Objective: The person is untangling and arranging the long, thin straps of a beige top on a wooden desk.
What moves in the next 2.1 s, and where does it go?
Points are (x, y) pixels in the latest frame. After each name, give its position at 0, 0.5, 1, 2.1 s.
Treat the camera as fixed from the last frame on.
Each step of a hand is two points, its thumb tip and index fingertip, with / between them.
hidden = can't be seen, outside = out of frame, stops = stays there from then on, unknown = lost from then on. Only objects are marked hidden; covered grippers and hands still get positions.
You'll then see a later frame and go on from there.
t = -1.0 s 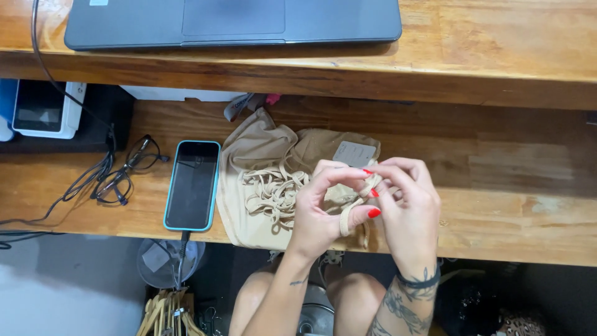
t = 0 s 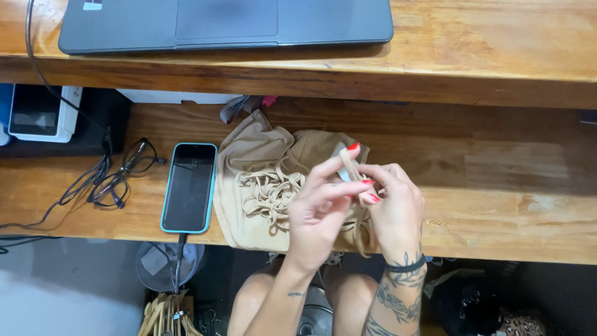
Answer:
left hand: (357, 195)/(365, 188) (363, 181)/(365, 146) (364, 180)/(371, 172) (333, 163)/(344, 163)
right hand: (362, 186)/(354, 170) (375, 167)/(363, 157) (384, 170)/(374, 165) (380, 186)/(377, 174)

